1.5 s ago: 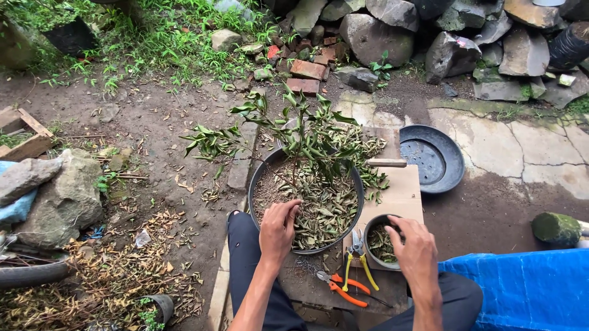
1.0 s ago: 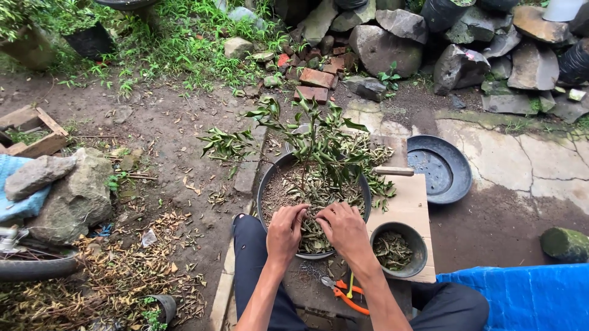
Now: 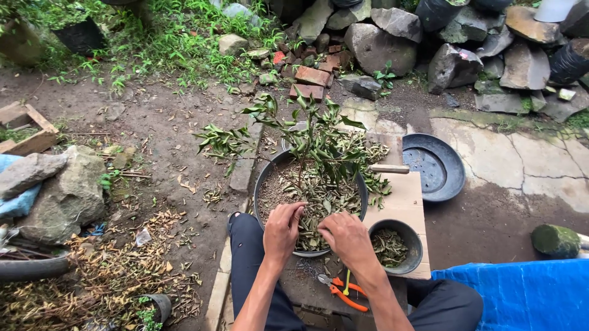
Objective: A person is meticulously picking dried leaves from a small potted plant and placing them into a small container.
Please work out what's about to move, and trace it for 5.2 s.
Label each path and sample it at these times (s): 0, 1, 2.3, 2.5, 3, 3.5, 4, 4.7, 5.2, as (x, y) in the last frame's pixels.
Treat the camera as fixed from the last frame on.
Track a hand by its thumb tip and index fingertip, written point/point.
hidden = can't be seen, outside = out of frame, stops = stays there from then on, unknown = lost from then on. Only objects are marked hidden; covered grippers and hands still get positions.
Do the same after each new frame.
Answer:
left hand: (303, 212)/(305, 203) (304, 211)/(305, 203) (304, 220)/(311, 210) (309, 241)/(300, 210) (292, 216)/(303, 198) (303, 234)/(297, 203) (299, 232)/(302, 201) (310, 204)/(299, 190) (301, 200)/(298, 194)
right hand: (319, 233)/(321, 226) (379, 230)/(378, 218) (341, 222)/(327, 200) (328, 241)/(331, 203) (327, 215)/(316, 196) (315, 232)/(318, 199) (316, 230)/(312, 199) (324, 204)/(324, 201) (327, 176)/(327, 175)

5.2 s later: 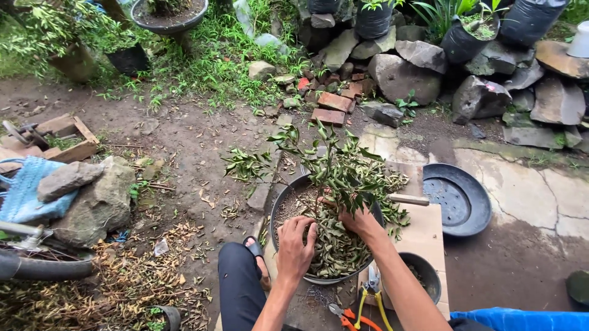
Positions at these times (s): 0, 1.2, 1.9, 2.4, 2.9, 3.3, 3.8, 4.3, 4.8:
pile of dried leaves: (335, 246) (333, 243) (325, 247) (321, 248) (322, 249) (324, 249) (319, 251) stops
right hand: (343, 204)/(343, 203) (364, 239)/(339, 215) (333, 241)/(332, 221) (327, 243)/(331, 226) (327, 242)/(327, 228) (333, 238)/(336, 223) (325, 243)/(325, 229) (326, 243)/(329, 227) (318, 246)/(320, 236)

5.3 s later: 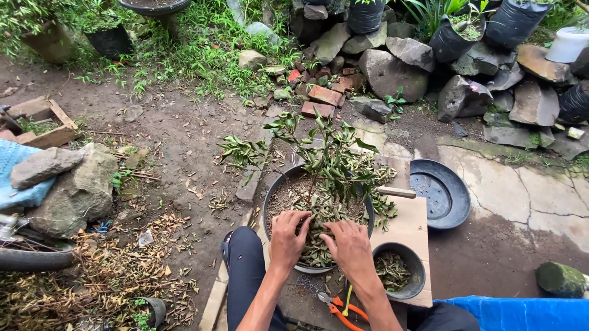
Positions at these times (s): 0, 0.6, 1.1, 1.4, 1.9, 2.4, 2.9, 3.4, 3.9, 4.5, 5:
left hand: (310, 221)/(309, 213) (307, 220)/(308, 215) (307, 221)/(309, 215) (309, 221)/(309, 215) (307, 218)/(306, 209) (308, 223)/(310, 212) (308, 222)/(309, 211) (308, 221)/(309, 211) (310, 223)/(310, 212) (305, 215)/(306, 208) (304, 236)/(294, 216)
right hand: (322, 237)/(326, 223) (321, 233)/(326, 221) (316, 241)/(316, 229) (325, 236)/(336, 216) (321, 236)/(331, 218) (320, 237)/(327, 221) (318, 231)/(325, 217) (330, 236)/(329, 224) (394, 253)/(394, 244) (330, 226)/(332, 212) (320, 227)/(321, 214)

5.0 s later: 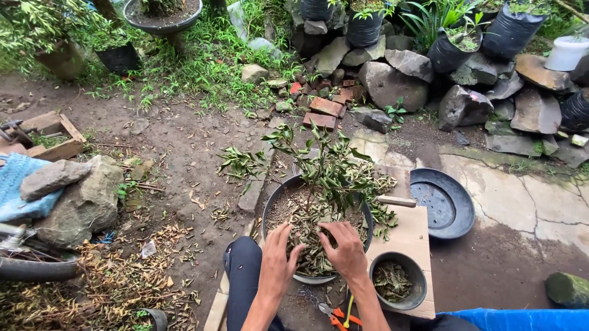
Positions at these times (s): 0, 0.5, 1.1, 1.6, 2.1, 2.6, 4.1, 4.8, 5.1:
pile of dried leaves: (310, 245) (312, 246) (318, 251) (313, 249) (324, 250) (322, 253) (323, 261) stops
left hand: (303, 246)/(292, 226) (294, 226)/(298, 210) (307, 248)/(306, 232) (297, 252)/(293, 231) (310, 233)/(313, 220) (306, 231)/(311, 222) (305, 234)/(310, 225) (320, 243)/(317, 228) (312, 236)/(313, 227)
right hand: (319, 236)/(320, 223) (319, 236)/(322, 221) (317, 239)/(320, 220) (309, 243)/(319, 220) (322, 238)/(322, 224) (321, 235)/(322, 224) (330, 237)/(328, 227) (392, 262)/(397, 247) (330, 246)/(331, 230)

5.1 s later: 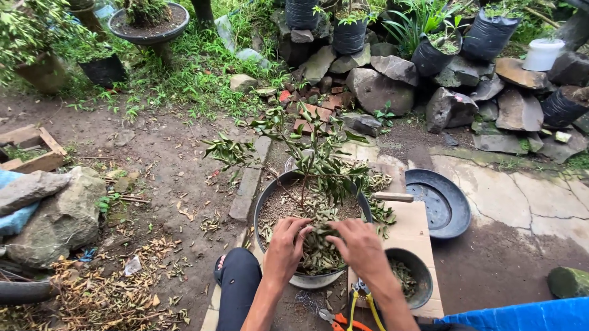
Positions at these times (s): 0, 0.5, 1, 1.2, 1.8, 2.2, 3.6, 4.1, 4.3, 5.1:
pile of dried leaves: (318, 246) (317, 242) (319, 243) (318, 243) (313, 238) (326, 231) (326, 231) (326, 231) (326, 231) (312, 240)
left hand: (307, 229)/(308, 220) (301, 227)/(302, 216) (303, 226)/(303, 215) (308, 230)/(301, 210) (314, 237)/(302, 210) (313, 232)/(302, 211) (310, 231)/(308, 221) (322, 241)/(313, 216) (313, 233)/(310, 212) (296, 226)/(297, 213)
right hand: (327, 240)/(328, 224) (311, 229)/(316, 213) (319, 227)/(319, 221) (319, 220)/(318, 206) (314, 228)/(315, 217) (322, 225)/(322, 214) (342, 226)/(339, 216) (407, 278)/(412, 259) (385, 264)/(387, 244) (310, 235)/(316, 217)

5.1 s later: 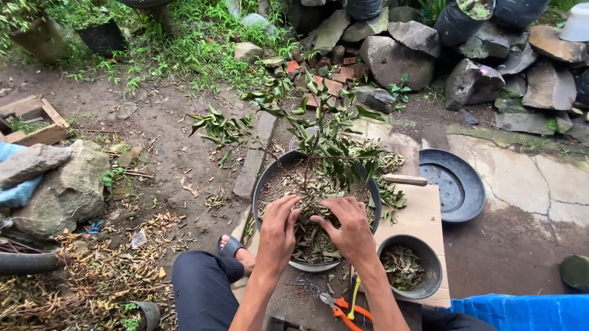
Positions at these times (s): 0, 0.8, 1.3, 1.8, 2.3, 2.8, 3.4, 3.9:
left hand: (297, 213)/(298, 197) (310, 216)/(306, 195) (301, 206)/(306, 203) (297, 207)/(301, 201) (295, 204)/(300, 199) (301, 206)/(305, 203) stops
right hand: (312, 221)/(319, 201) (319, 213)/(320, 197) (340, 201)/(338, 193) (313, 223)/(313, 202) (303, 228)/(303, 203) (322, 208)/(317, 205) (319, 216)/(314, 208) (308, 220)/(311, 205)

